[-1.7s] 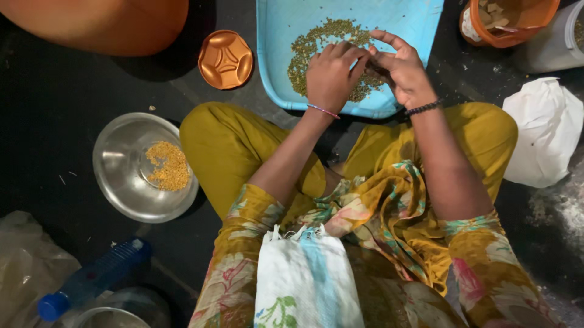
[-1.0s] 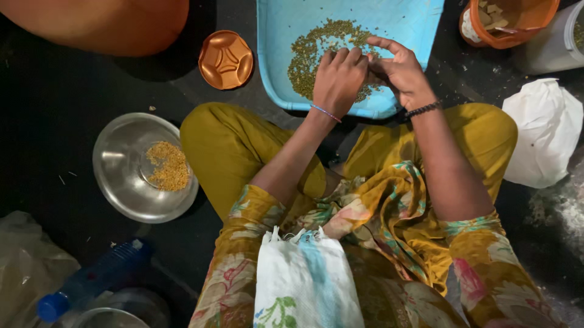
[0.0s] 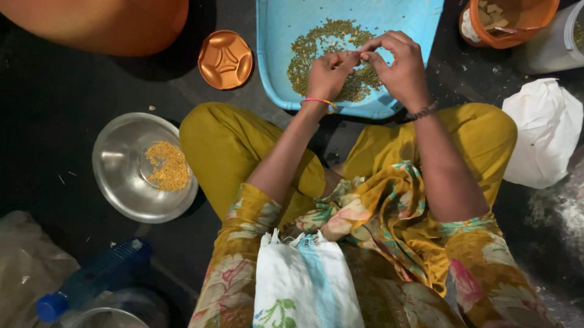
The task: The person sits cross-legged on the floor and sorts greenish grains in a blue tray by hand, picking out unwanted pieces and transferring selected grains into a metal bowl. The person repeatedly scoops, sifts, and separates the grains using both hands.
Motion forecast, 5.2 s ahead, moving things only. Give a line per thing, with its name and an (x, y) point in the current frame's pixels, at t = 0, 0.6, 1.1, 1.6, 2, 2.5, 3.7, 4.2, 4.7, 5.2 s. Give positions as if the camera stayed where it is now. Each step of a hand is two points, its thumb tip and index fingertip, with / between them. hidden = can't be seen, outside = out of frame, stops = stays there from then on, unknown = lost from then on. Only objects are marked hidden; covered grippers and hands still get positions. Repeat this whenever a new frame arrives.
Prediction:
right hand: (364, 55)/(367, 50) (361, 53)/(366, 48) (361, 51)/(366, 45) (363, 50)/(364, 48) (363, 51)/(363, 48) (363, 50)/(365, 45) (362, 49)/(370, 46) (365, 52)/(370, 48) (364, 51)/(368, 46) (362, 54)/(358, 42)

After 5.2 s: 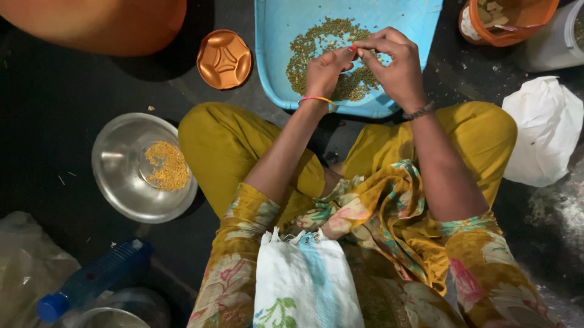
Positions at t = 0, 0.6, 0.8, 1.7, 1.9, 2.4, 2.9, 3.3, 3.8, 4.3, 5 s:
left hand: (350, 51)/(354, 50) (323, 36)/(335, 46) (269, 26)/(281, 35) (116, 164)/(126, 158) (93, 140)/(118, 132) (307, 5)/(329, 2) (333, 31)/(344, 29) (332, 34)/(340, 33) (334, 37)/(342, 33) (312, 25)/(322, 20) (322, 34)/(332, 28)
right hand: (360, 52)/(355, 40) (360, 48)/(357, 42) (358, 53)/(356, 47) (362, 57)/(362, 54) (363, 67)/(364, 60) (344, 100)/(336, 91) (358, 100)/(372, 86) (356, 76)/(351, 71) (410, 23)/(387, 14) (384, 63)/(386, 57) (356, 81)/(350, 79)

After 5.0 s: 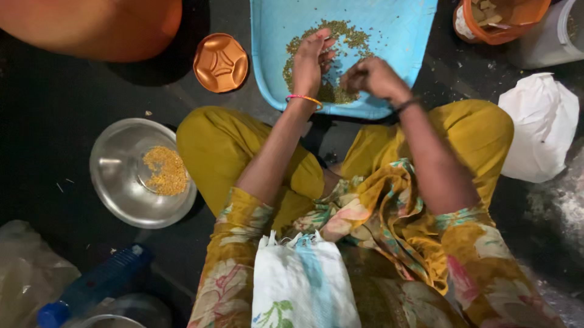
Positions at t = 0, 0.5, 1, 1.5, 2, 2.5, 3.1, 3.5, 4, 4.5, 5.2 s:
left hand: (317, 38)/(327, 32) (334, 45)/(336, 33) (334, 46)/(339, 33) (333, 45)/(340, 34) (332, 44)/(339, 33) (332, 44)/(338, 35) (331, 44)/(338, 35) (333, 45)/(340, 37) (337, 49)/(343, 41) (340, 52)/(345, 42) (345, 54)/(349, 45)
right hand: (351, 84)/(345, 82) (399, 22)/(373, 27) (374, 67)/(368, 54) (357, 103)/(347, 103) (342, 101)/(347, 95) (350, 103)/(349, 104) (351, 119)/(347, 106) (355, 99)/(351, 98) (382, 47)/(371, 38) (381, 49)/(376, 37) (374, 52)/(371, 30)

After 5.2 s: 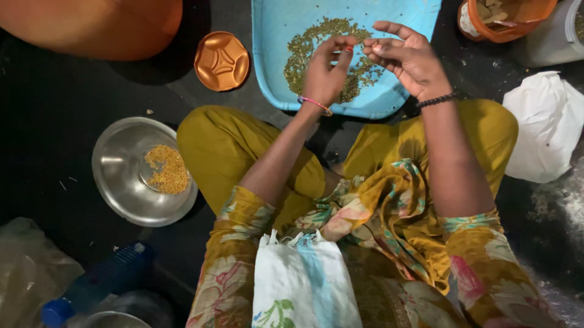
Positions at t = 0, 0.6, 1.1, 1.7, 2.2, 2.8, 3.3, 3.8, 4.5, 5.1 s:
left hand: (349, 50)/(353, 42) (354, 55)/(357, 42) (361, 61)/(359, 50) (364, 63)/(356, 58) (363, 61)/(357, 56) (350, 40)/(348, 36) (352, 41)/(350, 37) (353, 41)/(352, 38) stops
right hand: (378, 49)/(376, 26) (371, 50)/(370, 33) (367, 60)/(365, 38) (371, 50)/(362, 43) (376, 48)/(364, 42) (354, 97)/(372, 54) (371, 77)/(372, 73) (351, 105)/(346, 103) (343, 125)/(338, 111) (347, 116)/(342, 110)

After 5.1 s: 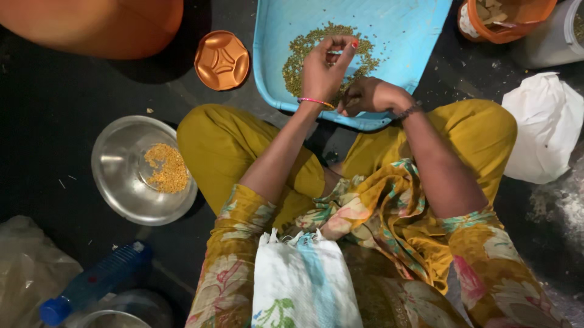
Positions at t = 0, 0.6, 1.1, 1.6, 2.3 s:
left hand: (354, 44)/(351, 41) (346, 45)/(348, 36) (339, 43)/(342, 34) stops
right hand: (346, 116)/(341, 110) (386, 46)/(372, 35) (408, 32)/(387, 16) (395, 37)/(385, 27) (354, 92)/(359, 69)

